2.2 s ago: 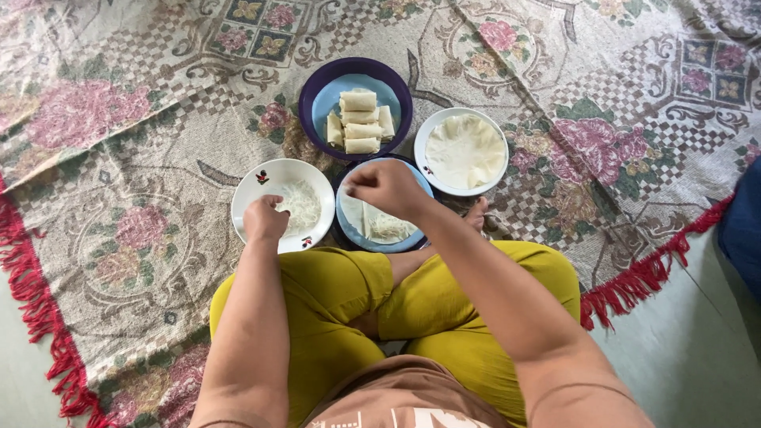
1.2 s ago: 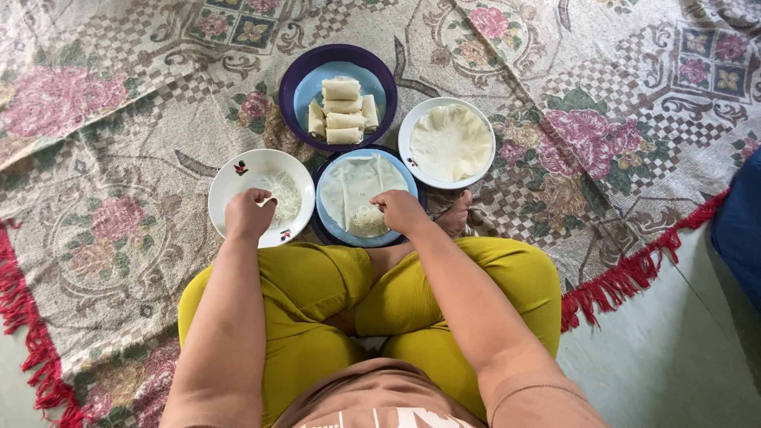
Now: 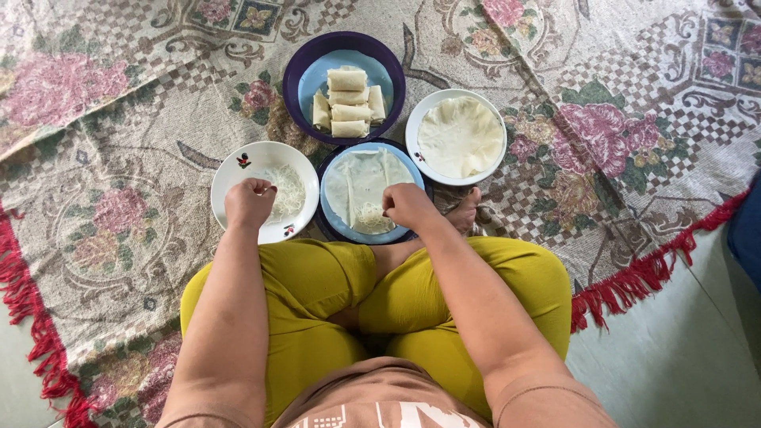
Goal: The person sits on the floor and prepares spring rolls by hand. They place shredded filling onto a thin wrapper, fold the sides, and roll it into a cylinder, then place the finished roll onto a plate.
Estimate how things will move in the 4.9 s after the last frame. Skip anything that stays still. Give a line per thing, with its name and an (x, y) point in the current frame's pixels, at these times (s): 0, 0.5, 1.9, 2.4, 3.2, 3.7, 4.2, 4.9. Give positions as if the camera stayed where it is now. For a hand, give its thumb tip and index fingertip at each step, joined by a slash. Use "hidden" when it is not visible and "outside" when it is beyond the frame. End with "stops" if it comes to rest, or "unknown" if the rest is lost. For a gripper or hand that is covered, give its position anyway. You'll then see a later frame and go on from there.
left hand: (275, 192)/(270, 188) (289, 205)/(286, 197) (253, 172)/(251, 168) (309, 175)/(312, 169) (371, 215)/(374, 206) (369, 216)/(377, 213) (374, 208)/(380, 203) (364, 228)/(364, 199)
right hand: (385, 208)/(382, 210) (374, 206)/(369, 198) (375, 201)/(370, 195) (386, 189)/(380, 182) (385, 205)/(379, 201) (389, 208)/(383, 210) (388, 209)/(383, 208) (374, 218)/(372, 203)

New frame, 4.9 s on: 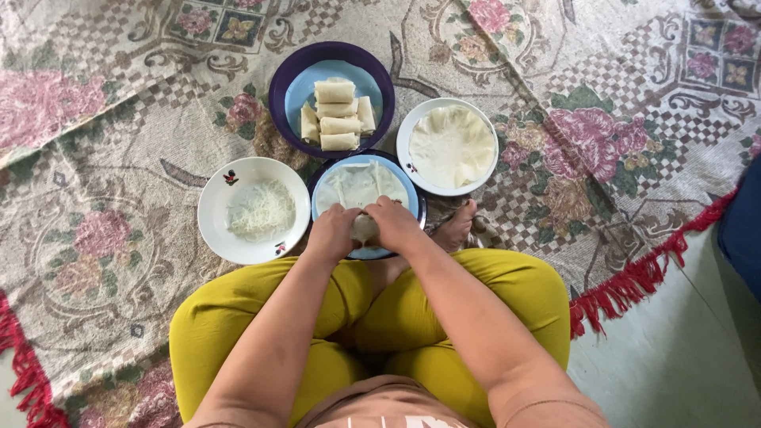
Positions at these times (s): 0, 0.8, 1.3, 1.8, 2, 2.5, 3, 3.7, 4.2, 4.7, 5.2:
left hand: (360, 244)/(359, 214) (356, 240)/(357, 218) (350, 229)/(350, 219) (251, 220)/(256, 220) (279, 226)/(272, 220) (262, 210)/(261, 205) (254, 211)/(252, 208) (290, 203)/(289, 198) (364, 227)/(367, 226) (353, 224)/(358, 222) (347, 219)/(354, 213)
right hand: (370, 234)/(367, 219) (379, 221)/(376, 217) (370, 225)/(368, 224) (365, 213)/(363, 205) (368, 211)/(364, 203) (370, 209)/(366, 203) (370, 215)/(366, 208) (375, 212)/(372, 204) (388, 222)/(377, 211) (381, 219)/(375, 217) (376, 228)/(367, 226)

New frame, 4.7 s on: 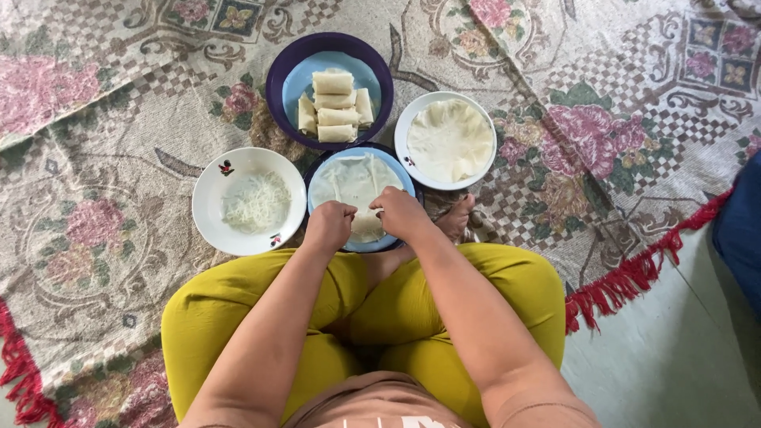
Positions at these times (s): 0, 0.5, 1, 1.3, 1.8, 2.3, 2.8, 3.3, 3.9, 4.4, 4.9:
left hand: (350, 217)/(355, 215) (344, 212)/(351, 206) (347, 215)/(351, 213) (345, 213)/(349, 211) (346, 212)/(355, 207) (339, 201)/(343, 193) (278, 217)/(265, 208) (275, 211)/(267, 209) (258, 194)/(259, 184) (276, 182)/(276, 164) (358, 215)/(361, 209)
right hand: (378, 212)/(372, 210) (372, 221)/(364, 219) (376, 214)/(363, 218) (377, 219)/(372, 214) (374, 230)/(370, 212) (357, 235)/(356, 213) (363, 206)/(352, 206) (358, 210)/(350, 204) (356, 208)/(352, 202) (362, 202)/(356, 194) (379, 202)/(371, 197)

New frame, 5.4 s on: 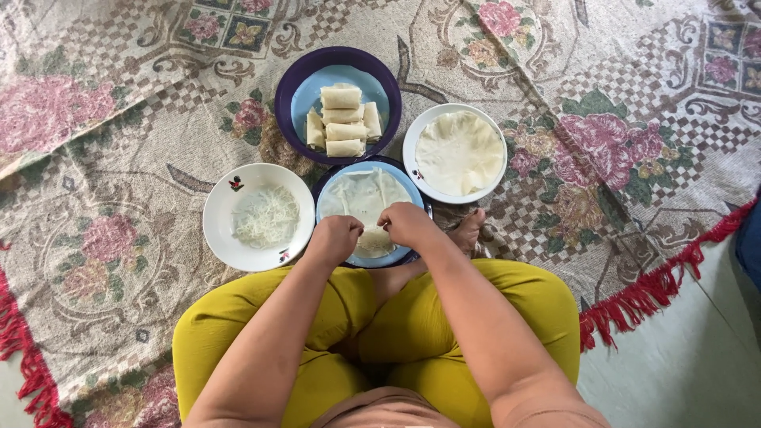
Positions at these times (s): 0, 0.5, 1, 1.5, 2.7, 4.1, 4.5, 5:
left hand: (358, 232)/(360, 231) (335, 230)/(326, 229) (330, 226)/(319, 232) (352, 227)/(345, 232) (362, 225)/(365, 222) (367, 233)/(370, 213) (367, 233)/(372, 214) (366, 232)/(357, 197)
right hand: (383, 229)/(380, 229) (372, 232)/(367, 229) (373, 250)/(361, 238) (373, 249)/(361, 243) (385, 214)/(370, 202) (407, 208)/(413, 210) (388, 208)/(393, 210) (378, 214)/(369, 211)

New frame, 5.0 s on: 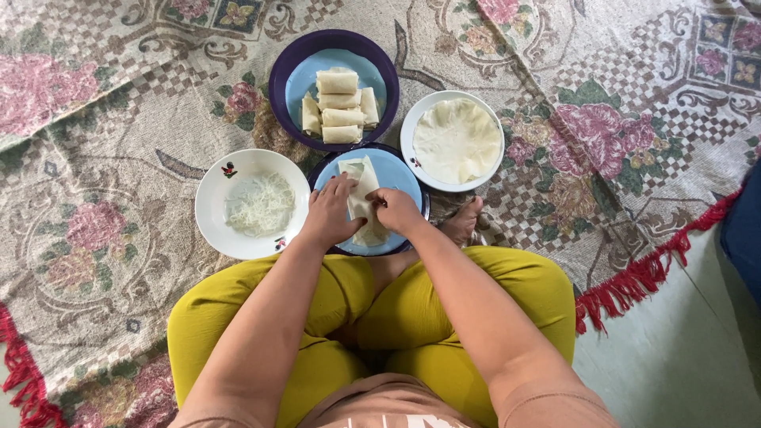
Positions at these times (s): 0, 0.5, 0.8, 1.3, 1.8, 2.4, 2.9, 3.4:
left hand: (364, 220)/(355, 185) (358, 223)/(368, 218) (358, 225)/(365, 219) (347, 231)/(367, 219) (347, 235)/(367, 219) (359, 250)/(368, 218) (352, 231)/(369, 218) (354, 228)/(360, 221)
right hand: (376, 202)/(367, 198) (389, 197)/(367, 190) (385, 211)/(365, 196) (399, 216)/(374, 214) (393, 232)/(393, 238) (388, 227)/(382, 231) (391, 239)/(390, 242) (392, 244)/(390, 244)

